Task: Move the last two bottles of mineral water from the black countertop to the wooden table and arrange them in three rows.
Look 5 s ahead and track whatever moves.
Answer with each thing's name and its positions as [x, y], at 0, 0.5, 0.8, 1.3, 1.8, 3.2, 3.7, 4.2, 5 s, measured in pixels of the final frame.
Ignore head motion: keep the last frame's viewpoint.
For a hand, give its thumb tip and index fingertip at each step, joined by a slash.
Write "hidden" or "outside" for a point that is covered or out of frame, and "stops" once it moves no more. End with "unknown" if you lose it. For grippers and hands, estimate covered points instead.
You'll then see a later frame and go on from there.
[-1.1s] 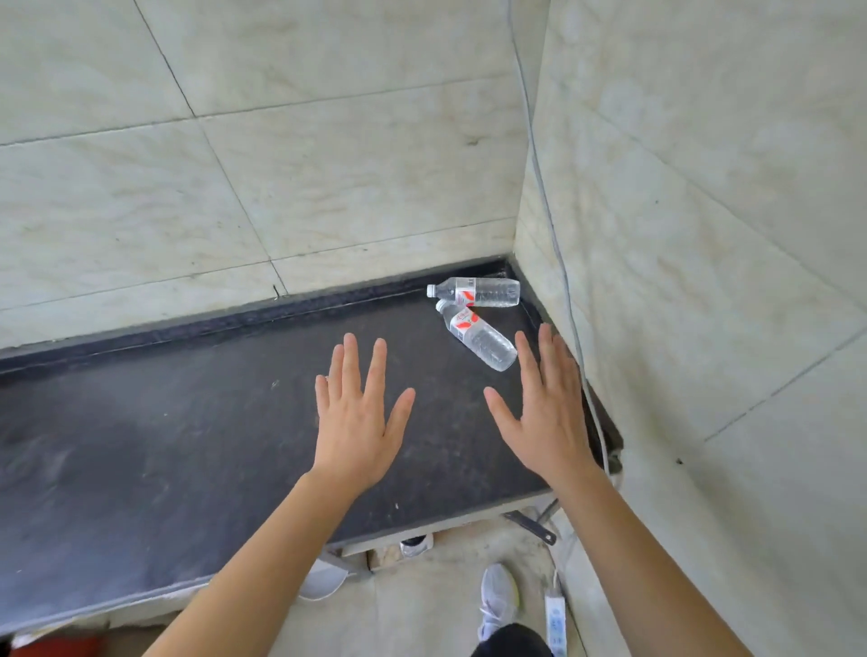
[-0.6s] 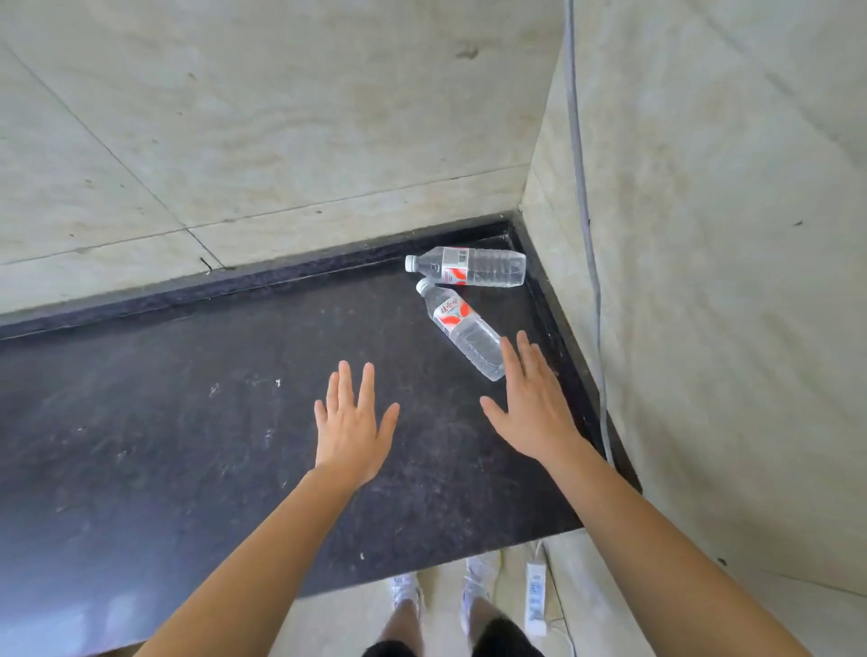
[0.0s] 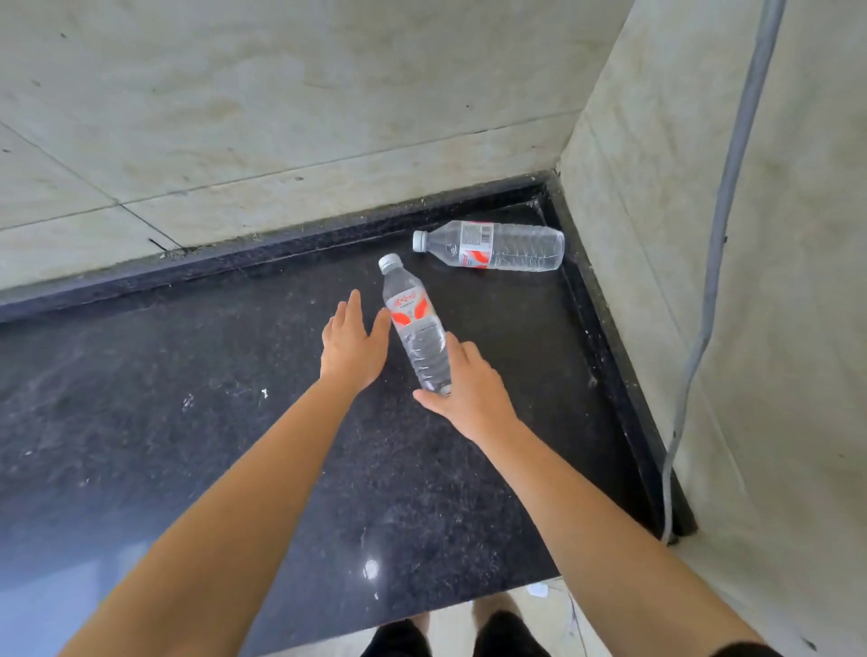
clear water bottle with red and white label: [419, 326] [416, 327] [416, 327] [366, 401] [338, 471] hidden hidden hidden hidden
clear water bottle with red and white label: [490, 247] [490, 247] [476, 255] [463, 361] [444, 432] hidden hidden hidden hidden
left hand: [387, 309]/[352, 290] [439, 326]/[376, 282] [439, 321]/[375, 279] [386, 406]/[321, 367] [358, 480]/[297, 438] unknown
right hand: [415, 393]/[447, 336] [493, 270]/[499, 214] [481, 272]/[494, 227] [454, 411]/[477, 355] [425, 464]/[468, 410] unknown

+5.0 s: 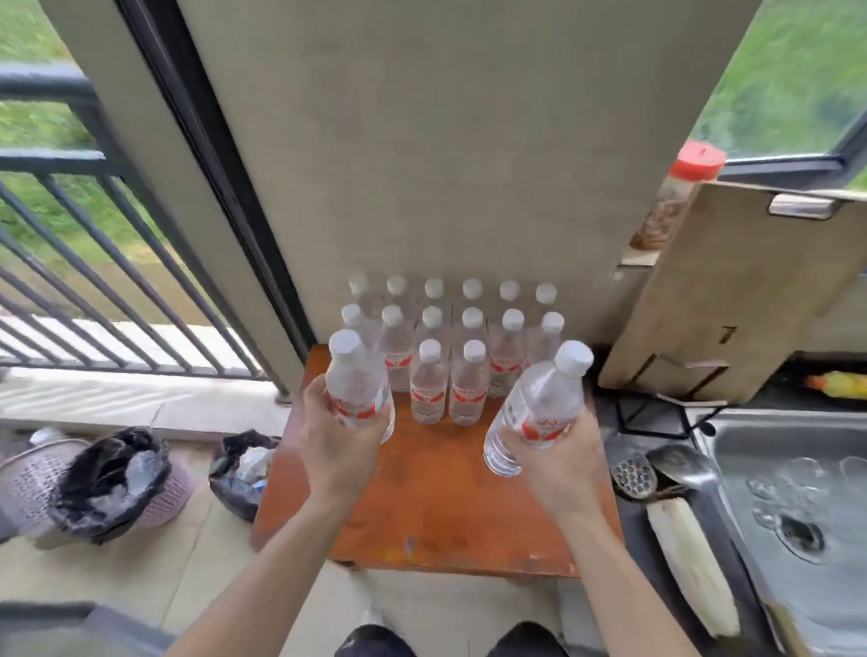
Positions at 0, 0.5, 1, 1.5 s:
clear water bottle with red and white label: [359, 387] [387, 419] [387, 415] [395, 375]
clear water bottle with red and white label: [538, 409] [521, 439] [517, 433] [507, 381]
left hand: [389, 403]/[340, 373] [414, 428]/[372, 404] [396, 412]/[384, 378] [400, 363]/[394, 337]
right hand: [501, 432]/[545, 395] [492, 454]/[535, 428] [518, 430]/[535, 399] [512, 370]/[518, 347]

